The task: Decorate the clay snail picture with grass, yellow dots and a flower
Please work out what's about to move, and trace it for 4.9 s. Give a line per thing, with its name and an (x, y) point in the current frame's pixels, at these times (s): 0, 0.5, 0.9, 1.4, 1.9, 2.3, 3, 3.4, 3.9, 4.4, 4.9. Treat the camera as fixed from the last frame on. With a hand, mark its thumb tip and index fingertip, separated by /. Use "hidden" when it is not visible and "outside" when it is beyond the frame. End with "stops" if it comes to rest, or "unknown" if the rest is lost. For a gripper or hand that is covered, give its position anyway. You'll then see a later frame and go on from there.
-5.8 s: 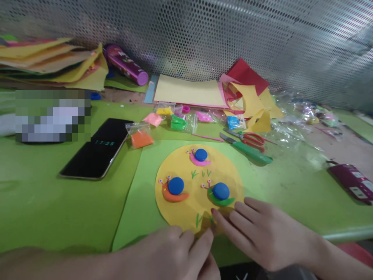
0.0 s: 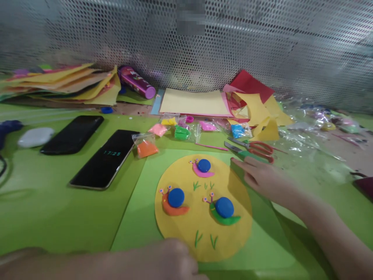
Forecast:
right hand: (246, 169)/(233, 159) (247, 165)/(239, 162) (244, 166)/(241, 170) (230, 208)/(226, 212) (220, 235)/(215, 239) (224, 248)/(213, 247) (226, 259)/(211, 247) (228, 260)/(212, 247) (228, 267)/(213, 243) (230, 278)/(214, 244) (228, 274)/(212, 242)

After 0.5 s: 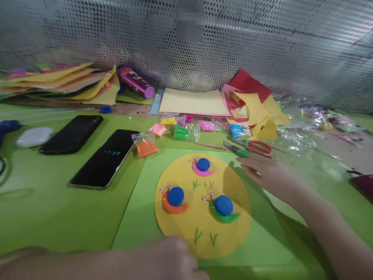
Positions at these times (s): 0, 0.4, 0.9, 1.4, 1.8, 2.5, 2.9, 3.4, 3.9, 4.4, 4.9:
right hand: (246, 164)/(238, 161) (243, 165)/(240, 168) (229, 206)/(226, 210) (219, 233)/(215, 236) (223, 245)/(212, 244) (225, 255)/(211, 244) (227, 256)/(212, 245) (227, 263)/(212, 241) (229, 274)/(213, 242) (228, 270)/(211, 239) (228, 274)/(211, 242)

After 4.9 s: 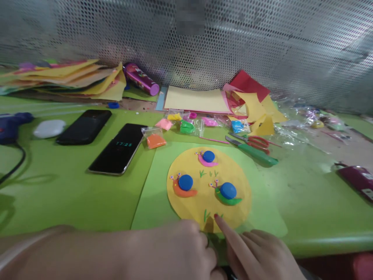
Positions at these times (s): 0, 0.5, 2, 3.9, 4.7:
left hand: (206, 274)/(210, 272) (206, 274)/(205, 275) (205, 272)/(207, 275) (203, 153)/(204, 162) (148, 144)/(161, 138)
right hand: (234, 243)/(217, 219) (239, 244)/(222, 217) (238, 253)/(223, 229) (259, 171)/(232, 165) (249, 131)/(245, 133)

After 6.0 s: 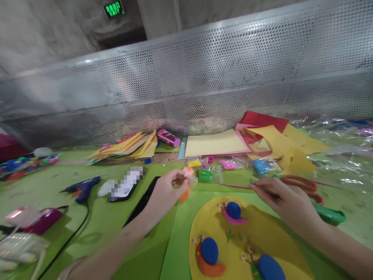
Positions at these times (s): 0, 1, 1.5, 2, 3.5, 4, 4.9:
left hand: (188, 180)/(189, 180) (207, 191)/(210, 189) (232, 210)/(229, 219) (228, 209)/(226, 218) (217, 200)/(212, 204) (202, 190)/(201, 191) (206, 192)/(201, 200)
right hand: (257, 184)/(257, 187) (251, 205)/(246, 203) (238, 216)/(226, 212) (240, 215)/(232, 216) (255, 196)/(253, 194) (255, 191)/(251, 192) (254, 190)/(244, 183)

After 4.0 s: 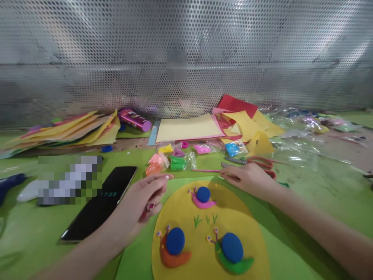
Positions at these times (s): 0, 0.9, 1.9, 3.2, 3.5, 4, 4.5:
left hand: (171, 178)/(170, 180) (176, 180)/(170, 189) (177, 180)/(173, 188) (177, 181)/(176, 188) (178, 181)/(176, 189) (177, 181)/(175, 189) (175, 182)/(174, 188)
right hand: (226, 173)/(222, 173) (225, 172)/(217, 165) (261, 187)/(224, 170) (261, 186)/(226, 167) (260, 187)/(226, 171) (259, 188)/(225, 169) (248, 179)/(223, 163)

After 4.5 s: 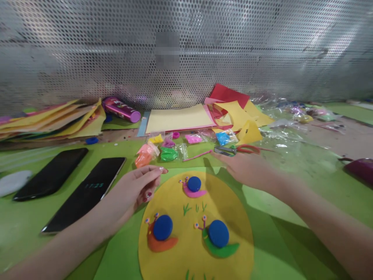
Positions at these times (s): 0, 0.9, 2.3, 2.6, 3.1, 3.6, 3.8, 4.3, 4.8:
bag of green clay: (171, 153) (171, 153) (171, 153) (171, 153) (171, 153) (183, 154) (182, 154) (183, 152) (211, 148)
left hand: (164, 169)/(164, 175) (166, 171)/(166, 177) (180, 180)/(178, 192) (180, 179)/(180, 193) (173, 163)/(173, 144) (188, 160)/(190, 145) (188, 162)/(190, 146) (188, 158)/(194, 141) (203, 170)/(214, 148)
right hand: (237, 165)/(213, 151) (229, 164)/(213, 154) (188, 183)/(179, 181) (181, 184)/(177, 184) (201, 157)/(198, 158) (207, 153)/(207, 155) (205, 154)/(209, 154) (207, 152)/(208, 153) (208, 159)/(205, 165)

